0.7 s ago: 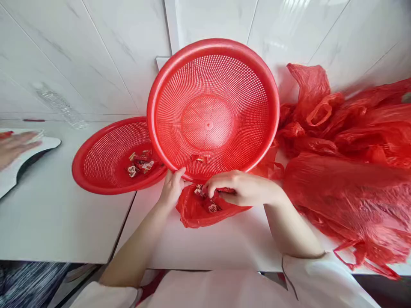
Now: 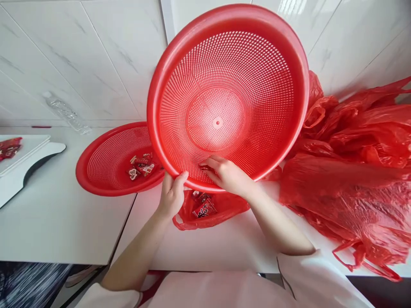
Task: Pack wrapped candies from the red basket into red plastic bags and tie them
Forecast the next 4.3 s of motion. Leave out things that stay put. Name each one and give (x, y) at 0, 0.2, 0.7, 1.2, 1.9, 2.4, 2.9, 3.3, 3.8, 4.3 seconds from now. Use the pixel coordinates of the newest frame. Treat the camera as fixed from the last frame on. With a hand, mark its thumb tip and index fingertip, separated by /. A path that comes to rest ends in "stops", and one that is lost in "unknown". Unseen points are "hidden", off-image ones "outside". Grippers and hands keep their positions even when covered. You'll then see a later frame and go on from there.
red plastic colander basket: (225, 103) (169, 94) (37, 99) (54, 136) (69, 167) (75, 150) stops
red plastic colander basket: (122, 159) (122, 159) (135, 158) (163, 146) (178, 138) stops
red plastic bag: (209, 210) (209, 210) (209, 210) (209, 210) (209, 210) (212, 198) (213, 185) (219, 178) (214, 167) (204, 174)
left hand: (185, 171)/(182, 159) (144, 161)/(136, 144) (21, 194)/(16, 174) unknown
right hand: (206, 171)/(198, 167) (215, 209)/(206, 207) (180, 186)/(168, 168) (188, 164)/(197, 155) (218, 160)/(221, 149) (248, 183)/(246, 185) (256, 162)/(254, 148) (238, 181)/(235, 172) (236, 156)/(239, 154) (222, 180)/(224, 176)

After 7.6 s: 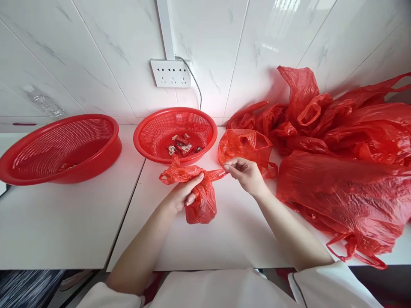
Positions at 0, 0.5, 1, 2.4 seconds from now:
left hand: (203, 174)/(195, 192) (201, 171)/(211, 170) (203, 185)/(208, 173) (211, 191)/(215, 187)
right hand: (226, 167)/(226, 167) (224, 172)/(224, 174) (214, 202)/(209, 194) (219, 176)/(218, 176)

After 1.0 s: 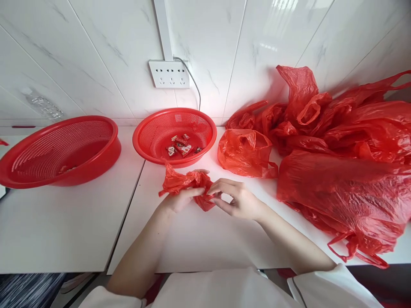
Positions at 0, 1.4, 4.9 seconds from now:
red plastic bag: (196, 187) (202, 198) hidden
red plastic bag: (246, 153) (246, 153) (220, 181)
left hand: (203, 186)/(208, 174) (212, 192)/(216, 187) (208, 196)/(195, 173)
right hand: (215, 203)/(209, 196) (219, 177)/(218, 177) (213, 223)/(212, 221)

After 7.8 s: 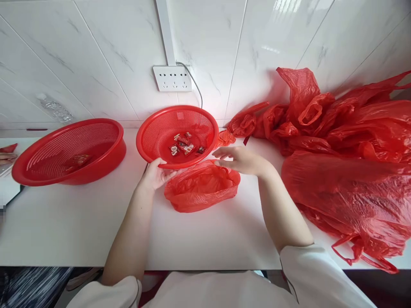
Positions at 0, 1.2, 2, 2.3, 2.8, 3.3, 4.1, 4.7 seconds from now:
red plastic colander basket: (177, 137) (196, 126) (199, 124) (201, 128) (198, 121) stops
bunch of wrapped candies: (183, 145) (204, 152) (207, 151) (206, 154) (203, 152) (199, 169) (204, 172) (215, 201)
left hand: (168, 164)/(173, 163) (184, 176)/(187, 167) (185, 176)/(188, 168) (185, 176)/(187, 168) (182, 175)/(184, 167) stops
right hand: (218, 164)/(213, 159) (204, 161)/(202, 148) (204, 166)/(202, 165) (211, 175)/(211, 175) (213, 153)/(212, 143) (213, 174)/(206, 175) (209, 181)/(195, 165) (199, 171)/(193, 160)

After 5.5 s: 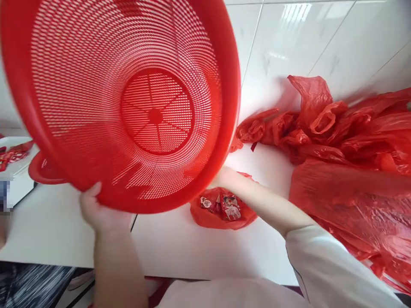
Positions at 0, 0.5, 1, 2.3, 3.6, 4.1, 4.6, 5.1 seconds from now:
red plastic colander basket: (46, 169) (127, 158) (163, 152) (191, 141) stops
red plastic colander basket: (132, 98) (93, 139) (44, 191) (89, 164) stops
red plastic bag: (223, 205) (223, 205) (223, 205) (225, 200) (231, 203) (243, 203) (246, 189) (242, 184)

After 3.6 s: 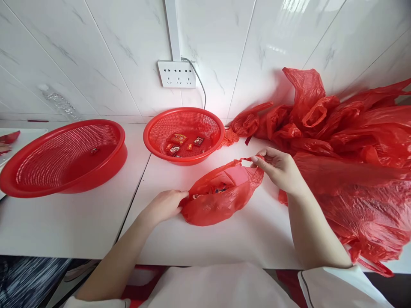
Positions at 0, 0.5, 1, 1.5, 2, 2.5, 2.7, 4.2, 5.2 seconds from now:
red plastic bag: (220, 193) hidden (229, 162) (229, 166) (234, 152) (222, 160) (220, 160) (219, 179) (224, 168)
left hand: (181, 204)/(187, 207) (182, 159)/(182, 158) (226, 176)/(226, 138) (226, 167)/(226, 149) (205, 140)/(218, 143) (206, 141)/(211, 151) (219, 165)/(222, 155) (228, 184)/(233, 168) (206, 148)/(211, 145)
right hand: (253, 159)/(256, 163) (265, 134)/(265, 131) (243, 139)/(240, 139) (226, 157)/(225, 164) (250, 162)/(272, 120) (236, 155)/(227, 151) (235, 149)/(228, 147) (218, 173)/(231, 171) (226, 157)/(224, 157)

